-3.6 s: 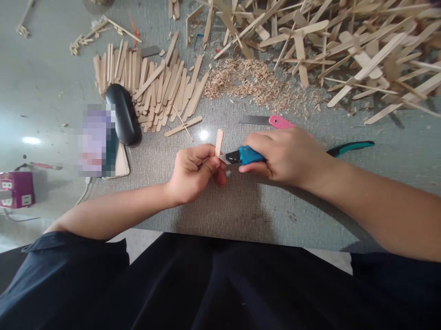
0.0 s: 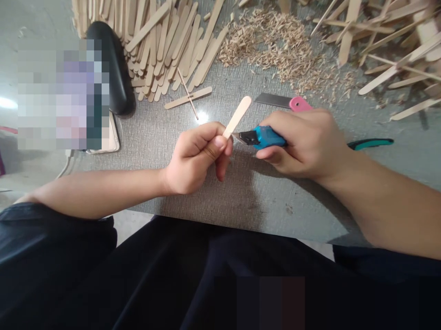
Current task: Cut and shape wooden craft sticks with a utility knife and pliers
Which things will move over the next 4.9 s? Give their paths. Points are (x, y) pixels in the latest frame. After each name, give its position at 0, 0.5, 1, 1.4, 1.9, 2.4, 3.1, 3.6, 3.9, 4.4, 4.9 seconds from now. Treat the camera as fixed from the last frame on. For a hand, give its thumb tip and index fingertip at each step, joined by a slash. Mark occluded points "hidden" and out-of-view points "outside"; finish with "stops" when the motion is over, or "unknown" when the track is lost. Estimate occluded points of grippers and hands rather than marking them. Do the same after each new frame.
wooden craft stick: (236, 120) (231, 113) (231, 113) (229, 115) (227, 111) (229, 113) (236, 129) (237, 131) (233, 120) (230, 115) (231, 116)
blue utility knife: (267, 138) (266, 136) (265, 136) (265, 136) (279, 127) (266, 135) (264, 146) (263, 148) (264, 140) (286, 130) (268, 137)
left hand: (240, 132)/(223, 155) (238, 134)/(226, 153) (240, 134)/(228, 153) (240, 139)/(227, 159) (238, 131)/(224, 155) (236, 132)/(226, 155) (252, 159)/(226, 169) (245, 170)/(223, 172) (234, 151)/(224, 165) (230, 136)/(223, 160) (230, 142)/(225, 162)
right hand: (256, 159)/(259, 143) (250, 159)/(258, 137) (253, 158)/(255, 138) (251, 158)/(254, 136) (254, 156)/(264, 126) (252, 156)/(250, 136) (258, 164)/(263, 148) (253, 166)/(262, 152) (249, 163)/(260, 138) (244, 162)/(269, 122) (251, 159)/(257, 134)

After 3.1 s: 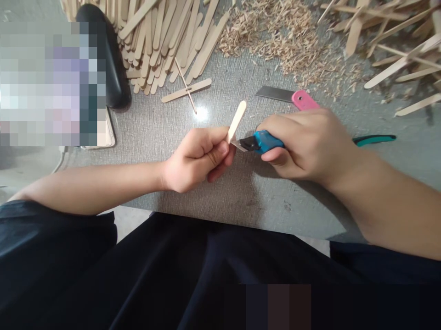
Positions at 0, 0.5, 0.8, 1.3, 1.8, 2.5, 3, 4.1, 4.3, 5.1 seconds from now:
wooden craft stick: (236, 123) (237, 126) (233, 114) (229, 109) (230, 110) (237, 123) (232, 110) (235, 110) (239, 116) (239, 126)
blue utility knife: (265, 142) (263, 144) (264, 136) (288, 124) (268, 132) (265, 140) (265, 134) (267, 133) (267, 136) (262, 145)
left hand: (252, 155)/(225, 166) (245, 166)/(222, 168) (233, 146)/(223, 161) (229, 131)/(222, 156) (229, 137)/(224, 158) (241, 151)/(222, 165) (266, 122)/(257, 137) (235, 135)/(226, 156) (236, 141)/(223, 160) (238, 159)/(224, 168)
right hand: (258, 161)/(263, 144) (253, 163)/(262, 148) (248, 159)/(260, 133) (243, 158)/(270, 116) (251, 155)/(258, 130) (256, 158)/(257, 142) (257, 151)/(260, 134) (256, 150)/(255, 134) (258, 154)/(258, 140) (251, 164)/(260, 148)

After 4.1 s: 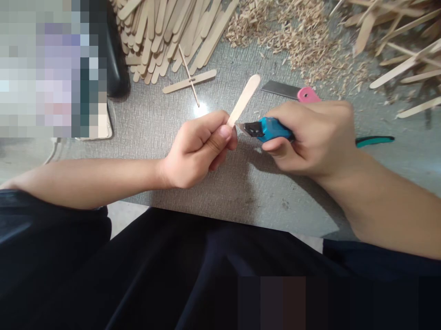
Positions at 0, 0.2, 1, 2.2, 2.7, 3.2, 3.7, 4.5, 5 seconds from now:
wooden craft stick: (242, 103) (246, 109) (245, 120) (239, 102) (241, 105) (244, 104) (245, 103) (250, 123) (249, 114)
blue utility knife: (271, 129) (271, 133) (266, 141) (277, 127) (274, 129) (272, 128) (272, 130) (269, 142) (274, 135)
left hand: (241, 129)/(228, 151) (242, 134)/(226, 156) (243, 154)/(226, 164) (241, 130)/(223, 154) (245, 138)/(223, 157) (252, 134)/(225, 155) (239, 137)/(223, 153) (246, 167)/(224, 166) (243, 145)/(223, 161)
right hand: (261, 146)/(258, 131) (263, 150)/(261, 136) (254, 160)/(262, 145) (257, 155)/(263, 123) (255, 154)/(260, 129) (259, 150)/(257, 132) (261, 148)/(258, 135) (253, 165)/(267, 149) (251, 168)/(260, 129)

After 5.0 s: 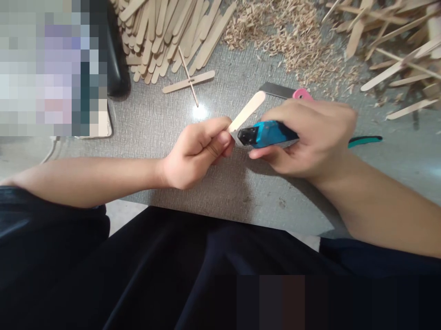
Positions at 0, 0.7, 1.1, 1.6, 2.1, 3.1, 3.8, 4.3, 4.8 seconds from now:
wooden craft stick: (246, 113) (238, 102) (239, 103) (245, 112) (246, 104) (241, 94) (245, 99) (249, 104) (251, 121)
blue utility knife: (269, 134) (273, 129) (269, 129) (271, 135) (269, 128) (273, 123) (271, 125) (270, 128) (266, 140)
left hand: (240, 142)/(221, 159) (229, 138)/(220, 154) (284, 122)/(254, 137) (243, 149)/(218, 160) (232, 136)/(224, 151) (233, 127)/(229, 143) (255, 108)/(249, 130) (240, 128)/(229, 149) (243, 151)/(219, 164)
right hand: (248, 165)/(257, 128) (249, 156)/(257, 127) (249, 155)/(256, 127) (261, 152)/(265, 144) (257, 146)/(262, 133) (260, 149)/(259, 127) (260, 140)/(259, 130) (257, 147)/(263, 135) (252, 161)/(262, 147)

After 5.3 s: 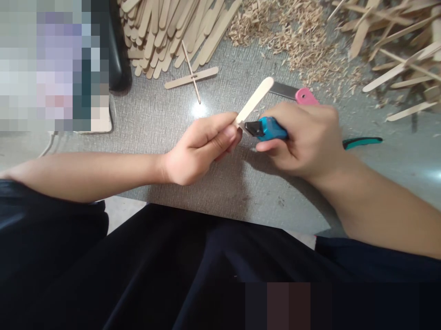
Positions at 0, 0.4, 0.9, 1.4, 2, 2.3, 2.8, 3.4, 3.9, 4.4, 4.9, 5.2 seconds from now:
wooden craft stick: (253, 102) (251, 102) (249, 100) (251, 104) (249, 97) (248, 95) (250, 99) (249, 98) (249, 96) (250, 95) (251, 97) (248, 93)
blue utility knife: (269, 128) (274, 126) (274, 128) (270, 132) (276, 126) (280, 124) (277, 126) (275, 126) (277, 124) (274, 124) (274, 125) (273, 121)
left hand: (248, 136)/(221, 155) (246, 129)/(217, 152) (242, 124)/(217, 153) (247, 144)/(220, 155) (246, 125)/(218, 152) (240, 116)/(218, 148) (259, 119)/(221, 150) (251, 117)/(220, 150) (238, 117)/(226, 145) (241, 116)/(228, 145) (241, 118)/(226, 143) (239, 114)/(228, 142)
right hand: (255, 153)/(258, 135) (246, 159)/(259, 124) (256, 155)/(253, 129) (254, 155)/(265, 144) (246, 152)/(257, 124) (256, 150)/(259, 123) (256, 147)/(254, 126) (250, 154)/(257, 127) (257, 143)/(261, 127) (249, 149)/(257, 127) (252, 154)/(257, 128) (255, 143)/(256, 124)

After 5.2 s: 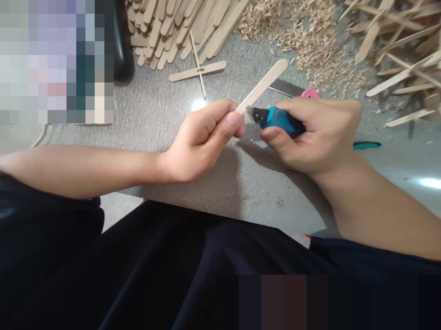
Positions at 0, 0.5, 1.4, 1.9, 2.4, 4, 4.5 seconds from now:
wooden craft stick: (259, 89) (262, 91) (236, 156) (233, 135) (241, 129) stops
blue utility knife: (280, 120) (284, 120) (374, 71) (341, 86) (386, 163) (334, 170) (324, 169)
left hand: (250, 110)/(233, 139) (249, 116)/(236, 141) (237, 144)/(230, 137) (210, 195)/(248, 147) (223, 193)/(263, 143) (225, 188)/(265, 141) (227, 187)/(265, 140)
right hand: (262, 142)/(261, 123) (272, 136)/(262, 124) (375, 103)/(329, 71) (356, 102)/(333, 45) (292, 146)/(289, 105) (251, 149)/(253, 129) (260, 147)/(252, 142)

